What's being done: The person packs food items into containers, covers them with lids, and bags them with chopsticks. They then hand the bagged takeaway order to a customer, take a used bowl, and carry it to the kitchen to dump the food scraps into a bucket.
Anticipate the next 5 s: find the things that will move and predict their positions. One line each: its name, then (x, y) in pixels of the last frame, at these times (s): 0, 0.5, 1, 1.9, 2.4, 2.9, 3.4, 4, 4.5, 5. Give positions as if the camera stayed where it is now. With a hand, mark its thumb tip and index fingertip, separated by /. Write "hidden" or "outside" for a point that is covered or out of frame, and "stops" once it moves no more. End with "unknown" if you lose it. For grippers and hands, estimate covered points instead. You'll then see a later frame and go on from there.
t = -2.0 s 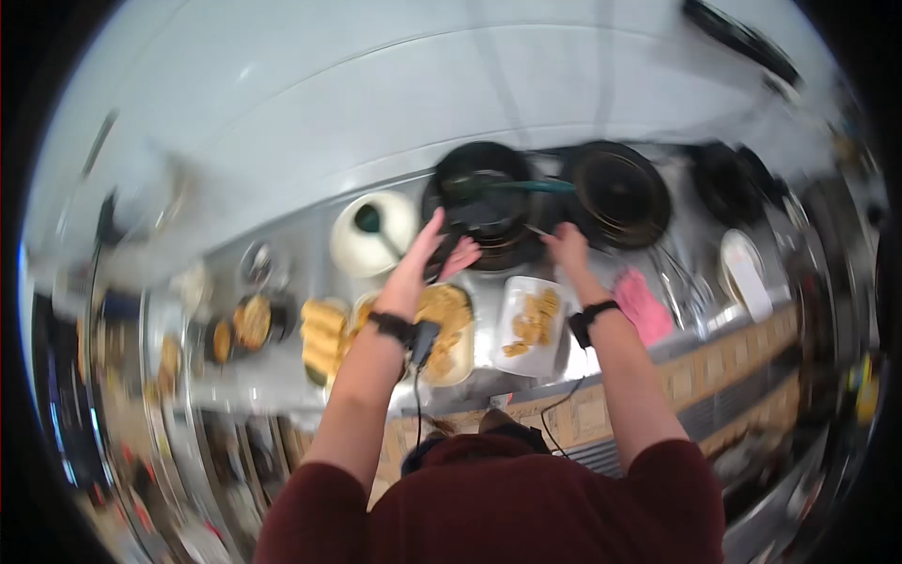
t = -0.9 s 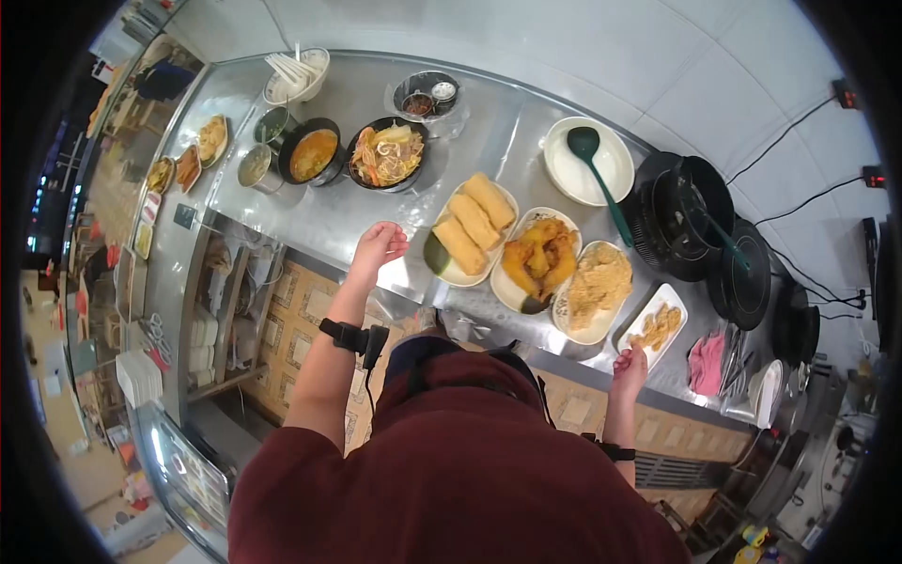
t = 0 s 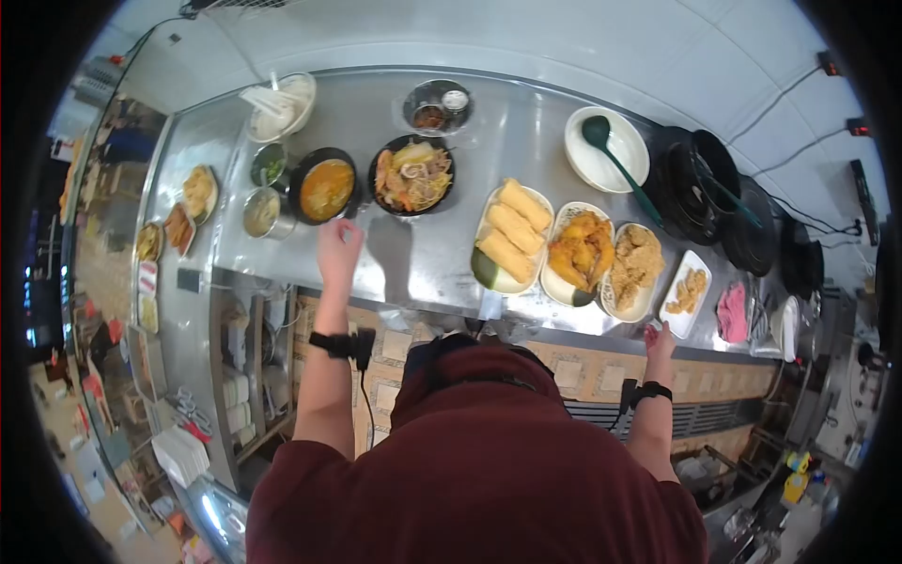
white rectangular tray: (686, 293) (682, 302) (556, 249) (373, 148) (394, 126) (442, 232) (400, 246) (397, 243) (389, 246) (389, 246)
left hand: (356, 231)/(351, 230) (314, 210)/(312, 208) (291, 215)/(295, 210) (255, 242)/(257, 240) (264, 236)/(267, 233) (289, 253)/(292, 260) (301, 293)/(303, 291) (139, 344)/(138, 332) (243, 260)/(245, 245) (211, 308)/(216, 324)
right hand: (667, 318)/(658, 324) (664, 331)/(661, 329) (610, 330)/(609, 325) (466, 163)/(474, 171) (480, 155)/(488, 161) (514, 257)/(512, 262) (439, 281)/(438, 277) (435, 285)/(436, 293) (410, 169)/(412, 160) (288, 178)/(290, 175)

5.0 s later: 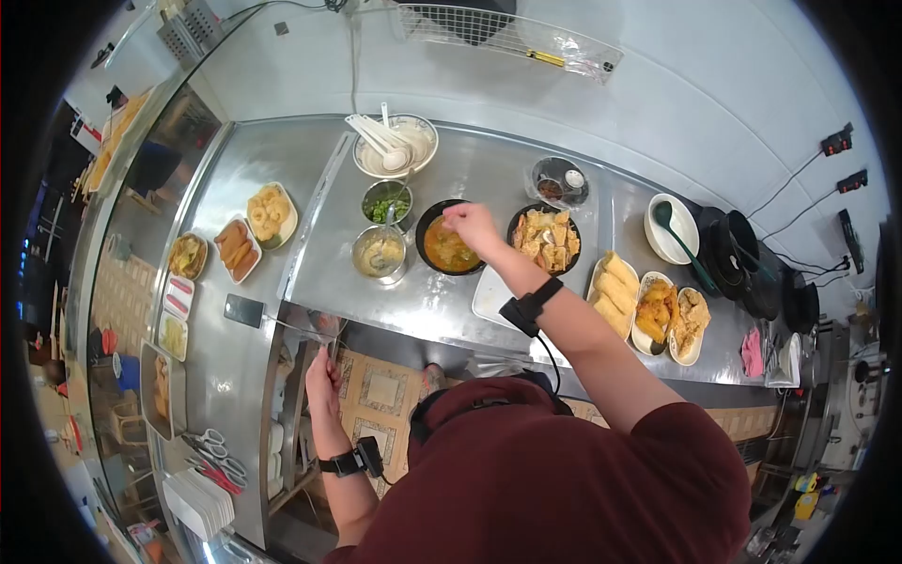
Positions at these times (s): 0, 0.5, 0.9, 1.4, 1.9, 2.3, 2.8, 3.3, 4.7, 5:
clear round plastic lid: hidden hidden hidden hidden hidden hidden (593, 18) (604, 4) (448, 233) (444, 243)
left hand: (321, 347)/(325, 367) (334, 348)/(342, 361) (558, 275)/(567, 248) (435, 326)/(436, 328) (383, 397)/(387, 393) (470, 338)/(481, 286) (419, 333)/(424, 318) (418, 338)/(421, 327) (434, 248)/(415, 230) (426, 258)/(411, 231)
right hand: (448, 220)/(445, 217) (460, 249)/(457, 234) (575, 225)/(560, 215) (602, 117)/(604, 103) outside (594, 10)/outside (592, 1)/outside outside (461, 216)/(473, 198) (457, 227)/(469, 209)

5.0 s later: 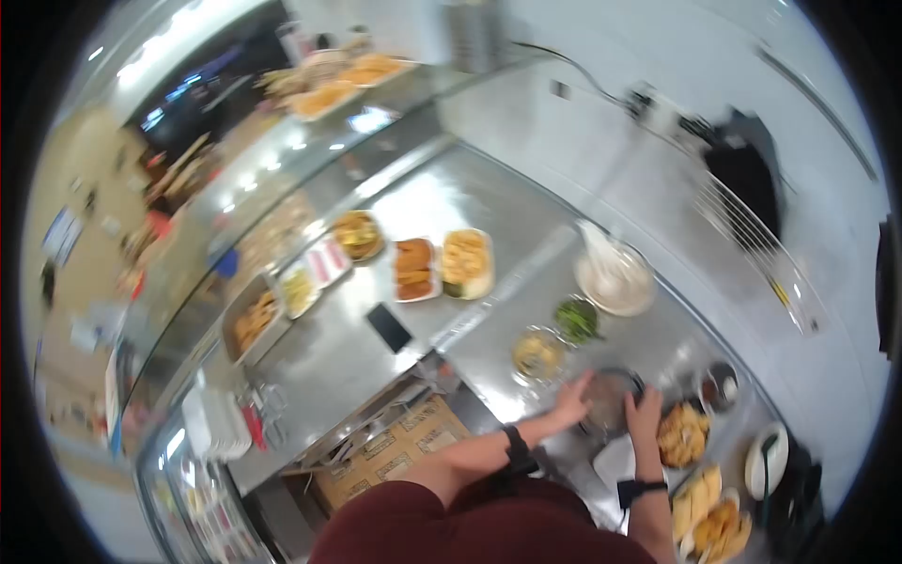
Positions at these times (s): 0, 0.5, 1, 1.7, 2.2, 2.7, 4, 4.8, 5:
clear round plastic lid: (610, 402) (593, 406) (595, 410) (593, 409) (594, 410) (595, 406) stops
left hand: (588, 405)/(589, 373) (568, 402)/(579, 382) (570, 403)/(579, 379) (579, 450)/(601, 397) (580, 451)/(602, 397) (584, 449)/(602, 394) (594, 454)/(617, 394) stops
right hand: (630, 396)/(647, 385) (610, 407)/(629, 389) (612, 408)/(631, 391) (626, 425)/(630, 417) (619, 433)/(623, 428) (603, 444)/(607, 440) (636, 405)/(633, 407) (623, 371)/(619, 369) (625, 372)/(622, 371)

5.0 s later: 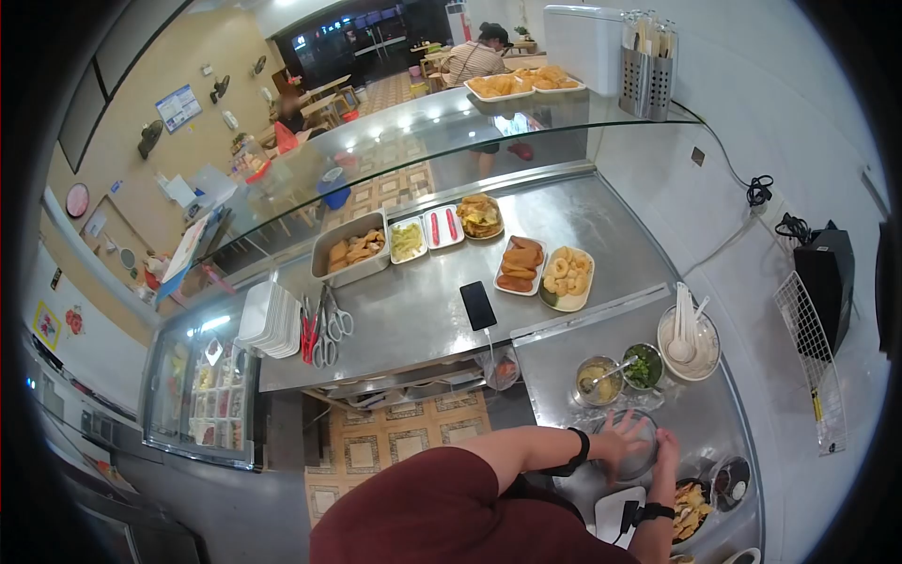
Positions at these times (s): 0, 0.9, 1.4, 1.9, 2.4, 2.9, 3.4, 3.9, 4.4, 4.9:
left hand: (606, 484)/(647, 441) (601, 485)/(645, 441) (608, 478)/(645, 441) (597, 431)/(598, 422) (596, 435)/(597, 428) (601, 433)/(600, 420) (610, 464)/(642, 432) (609, 479)/(641, 437) (611, 480)/(643, 441) (607, 475)/(637, 430)
right hand: (661, 431)/(658, 430) (634, 478)/(640, 471) (623, 479)/(627, 468) (635, 477)/(651, 472) (679, 515)/(688, 511) (619, 477)/(611, 480) (618, 474)/(611, 476) (629, 481)/(618, 486) (674, 492)/(679, 480) (628, 456)/(632, 444)

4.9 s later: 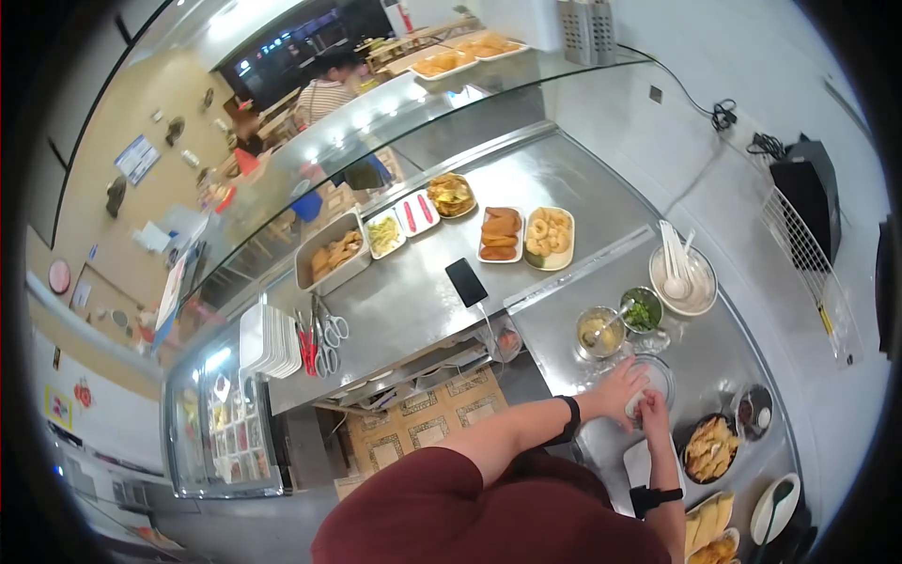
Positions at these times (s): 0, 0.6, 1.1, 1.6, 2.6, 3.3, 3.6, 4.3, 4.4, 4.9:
right hand: (643, 404)/(644, 391) (672, 397)/(673, 392) (685, 384)/(690, 375) (718, 414)/(707, 415) (673, 398)/(675, 386) (672, 398)/(676, 387) (673, 398)/(675, 387) (669, 400)/(673, 390) (674, 398)/(677, 388) (672, 369)/(670, 368)

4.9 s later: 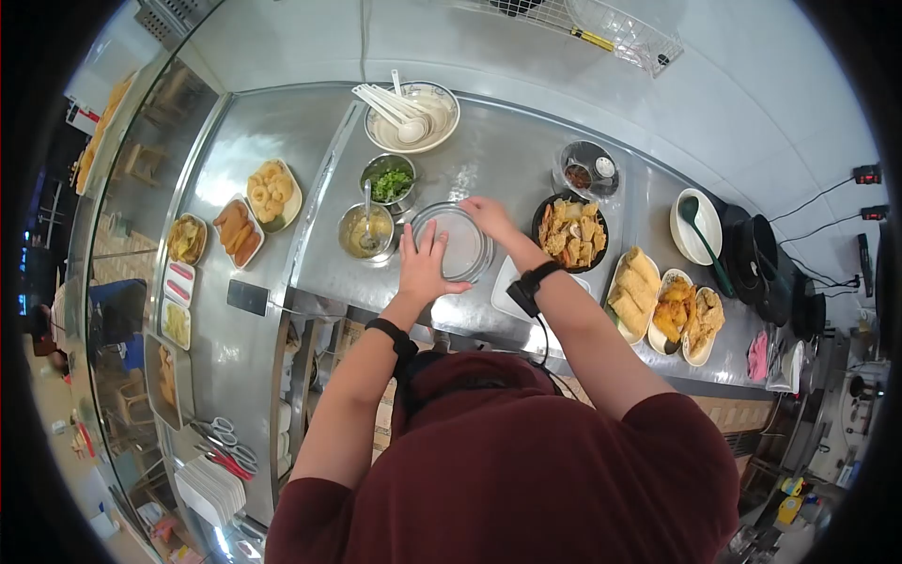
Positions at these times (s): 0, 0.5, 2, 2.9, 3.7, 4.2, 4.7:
left hand: (464, 287)/(443, 234) (462, 287)/(442, 233) (423, 278)/(416, 271) (410, 258)/(407, 257) (409, 246)/(410, 247) (419, 271)/(419, 274) (409, 243)/(410, 243)
right hand: (464, 203)/(463, 202) (478, 211)/(477, 214) (478, 277)/(491, 251) (489, 270)/(488, 234) (493, 257)/(490, 225) (493, 240)/(486, 221) (492, 229)/(489, 217)

